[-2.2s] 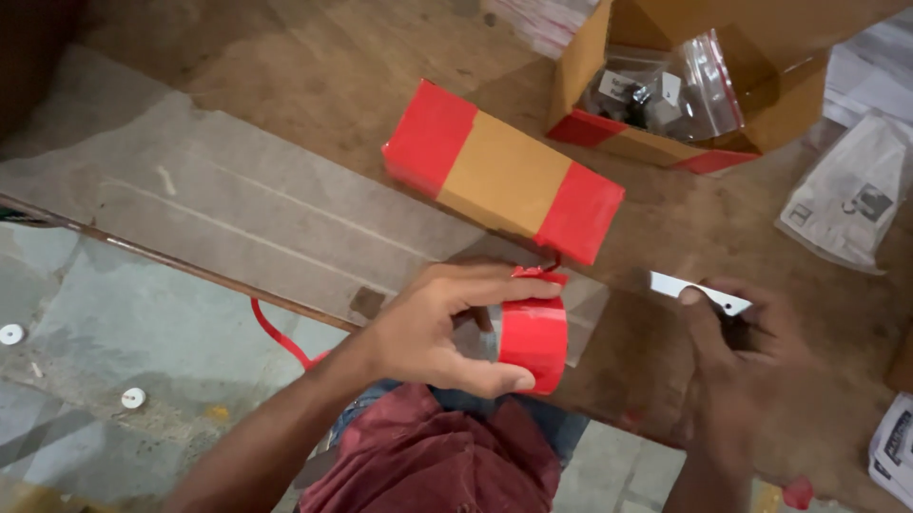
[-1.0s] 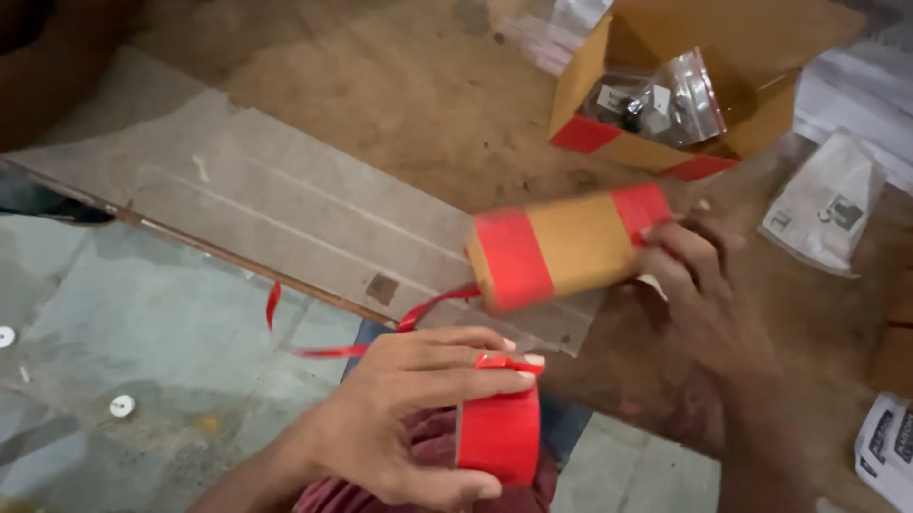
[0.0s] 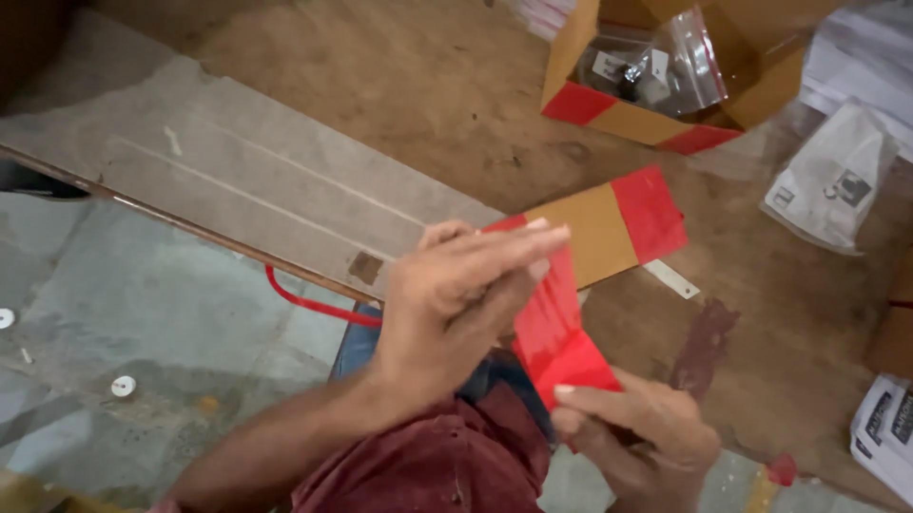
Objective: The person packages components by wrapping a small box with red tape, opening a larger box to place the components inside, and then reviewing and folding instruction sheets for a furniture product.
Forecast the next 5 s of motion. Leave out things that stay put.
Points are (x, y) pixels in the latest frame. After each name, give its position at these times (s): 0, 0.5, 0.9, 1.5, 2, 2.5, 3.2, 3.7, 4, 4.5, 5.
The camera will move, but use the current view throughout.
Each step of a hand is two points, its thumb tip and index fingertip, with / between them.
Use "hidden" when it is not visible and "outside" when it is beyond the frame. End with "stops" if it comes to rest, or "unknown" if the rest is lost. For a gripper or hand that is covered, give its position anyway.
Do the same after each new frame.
small cardboard box with red taped ends: (595, 234) (595, 234) (595, 234) (574, 234) (579, 239) (575, 237) (566, 226) (505, 167) (486, 158) (499, 166) (512, 176)
roll of red tape: (578, 378) (536, 367) (532, 363) (539, 370) (543, 366) (542, 367) (545, 369) (437, 255) (450, 255) (502, 302) (507, 296)
left hand: (534, 282)/(561, 247) (494, 177)/(514, 147) (490, 188)/(510, 169) (483, 196)/(486, 151) (512, 303)/(516, 196) (488, 337)/(506, 198) (485, 335)/(504, 215) (482, 283)/(438, 183) (464, 272)/(422, 174) (462, 274)/(433, 173) (469, 279)/(433, 166)
right hand: (557, 412)/(572, 388) (552, 354)/(558, 337) (542, 352)/(550, 336) (533, 346)/(538, 334) (536, 343)/(540, 336) (548, 350)/(552, 341) (588, 325)/(591, 318) (430, 214)/(441, 190) (460, 247)/(489, 190) (498, 311)/(548, 278) (490, 326)/(528, 291)

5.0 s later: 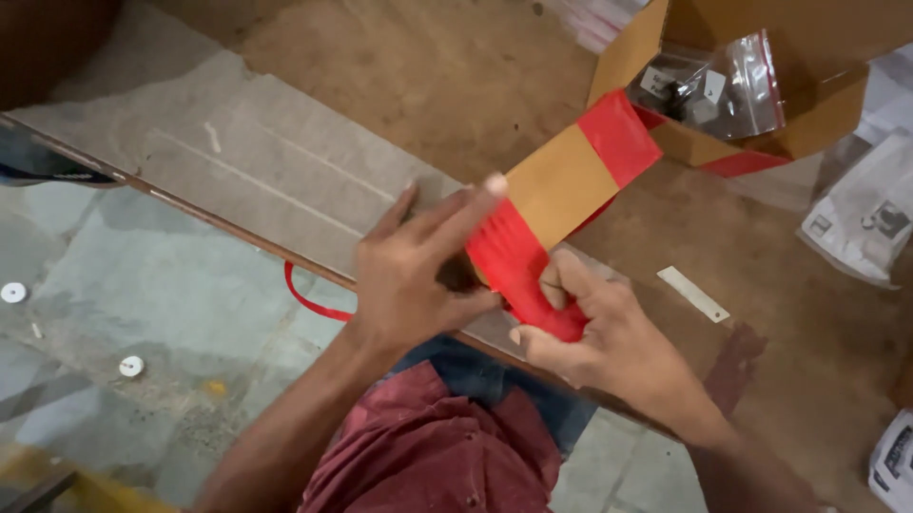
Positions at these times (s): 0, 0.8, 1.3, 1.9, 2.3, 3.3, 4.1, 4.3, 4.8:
small cardboard box with red taped ends: (561, 187) (556, 180) (566, 195) (566, 195) (566, 195) (549, 198) (539, 194) (546, 185) (539, 171)
roll of red tape: (549, 308) (544, 323) (544, 323) (553, 336) (531, 358) (526, 359) (523, 366) (529, 381) (524, 431)
metal cutter blade: (693, 294) (678, 291) (620, 347) (595, 390) (581, 370) (520, 284) (575, 247) (706, 267) hidden
left hand: (503, 286)/(476, 172) (469, 268)/(512, 223) (461, 309)/(419, 214) (535, 331)/(488, 226) (517, 328)/(503, 221) (501, 295)/(500, 214) (498, 305)/(484, 202) (505, 332)/(475, 228) (512, 432)/(536, 409)
right hand: (522, 335)/(562, 300) (668, 339)/(714, 278) (590, 408)/(651, 339) (605, 412)/(621, 398) (690, 406)/(690, 398) (549, 333)/(539, 285) (603, 311)/(595, 252) (708, 284)/(723, 274) (519, 274)/(546, 168)

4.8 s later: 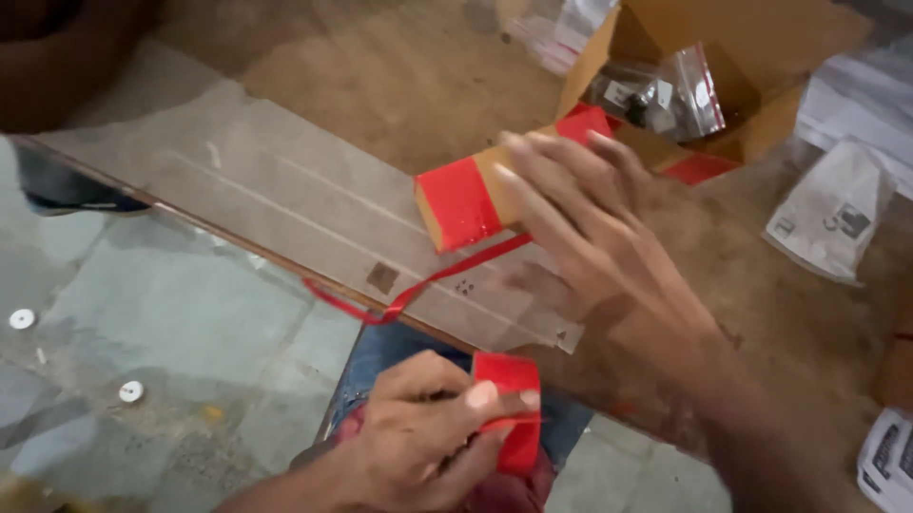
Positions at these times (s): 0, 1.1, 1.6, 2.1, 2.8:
small cardboard box with red taped ends: (514, 178) (437, 123) (448, 111) stops
roll of red tape: (505, 413) (465, 457) (534, 459) (541, 405) outside
left hand: (497, 420)/(511, 383) (471, 454)/(457, 392) (532, 431)/(530, 381) (531, 408)/(551, 366) (696, 503)/(725, 421)
right hand: (499, 270)/(515, 171) (433, 246)/(400, 160) (610, 345)/(640, 289) unknown

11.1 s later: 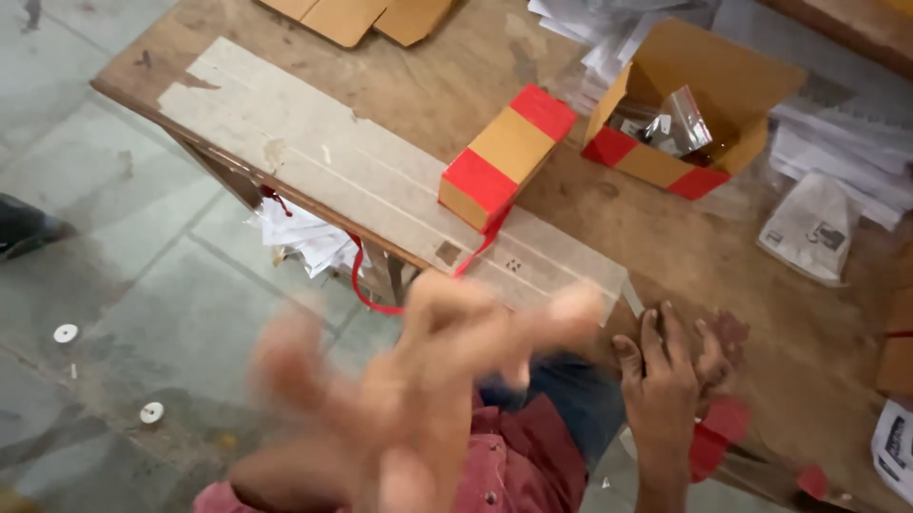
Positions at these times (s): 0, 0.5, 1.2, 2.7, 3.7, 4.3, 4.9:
small cardboard box with red taped ends: (506, 154) (506, 154) (538, 132) (545, 122) (558, 134) stops
metal cutter blade: (633, 299) (620, 315) hidden (633, 354) (623, 353) (579, 380) (494, 381)
thin red ribbon: (388, 309) (388, 309) (388, 309) (388, 309) (437, 299) (535, 381) (487, 456)
left hand: (389, 444)/(313, 316) (435, 250)/(455, 153) (499, 140)/(488, 124) (514, 140)/(536, 129) (513, 233)/(504, 181) (511, 437)/(516, 414) outside/(496, 511)
right hand: (616, 338)/(645, 314) (602, 358)/(632, 329) (632, 364)/(633, 353) (632, 354)/(638, 354) (634, 358)/(638, 360) (590, 386)/(590, 378) (521, 404)/(510, 407)

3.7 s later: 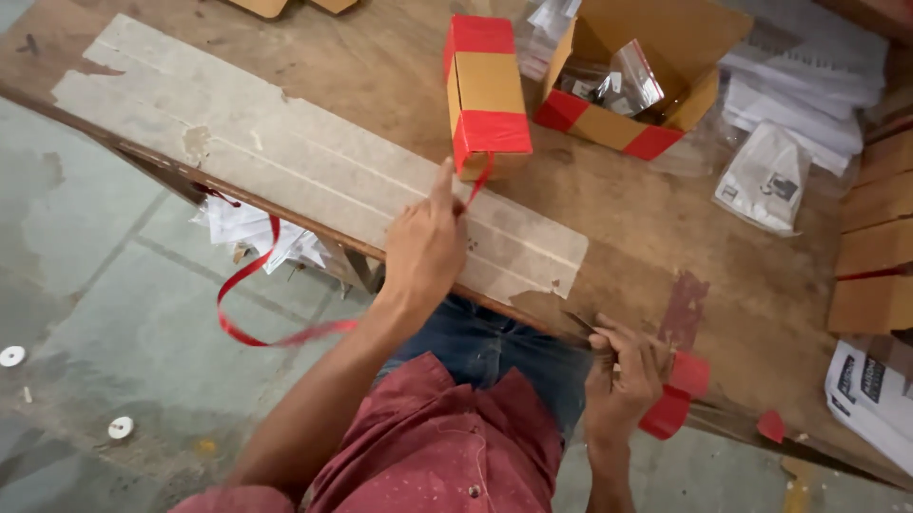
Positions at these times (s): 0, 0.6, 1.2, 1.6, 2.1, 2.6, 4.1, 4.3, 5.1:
metal cutter blade: (585, 326) (545, 358) (460, 371) (500, 427) hidden hidden hidden (690, 464) (654, 402)
thin red ribbon: (335, 328) (485, 377) (449, 454) (511, 445) (541, 461) (515, 464) (461, 293) (471, 333) (194, 316)
left hand: (463, 217)/(446, 163) (474, 430)/(479, 405) outside/(469, 502) (468, 445)/(482, 387) (519, 445)/(557, 419) (500, 453)/(528, 438) (482, 332)/(492, 324) (474, 418)/(498, 323) (255, 412)/(301, 374)
right hand: (596, 330)/(600, 331) (555, 363)/(556, 355) (488, 391)/(479, 394) (538, 435)/(523, 454) (561, 472)/(539, 499) (534, 482)/(491, 477) (636, 490)/(647, 509) (686, 496)/(672, 501) (659, 447)/(643, 470)

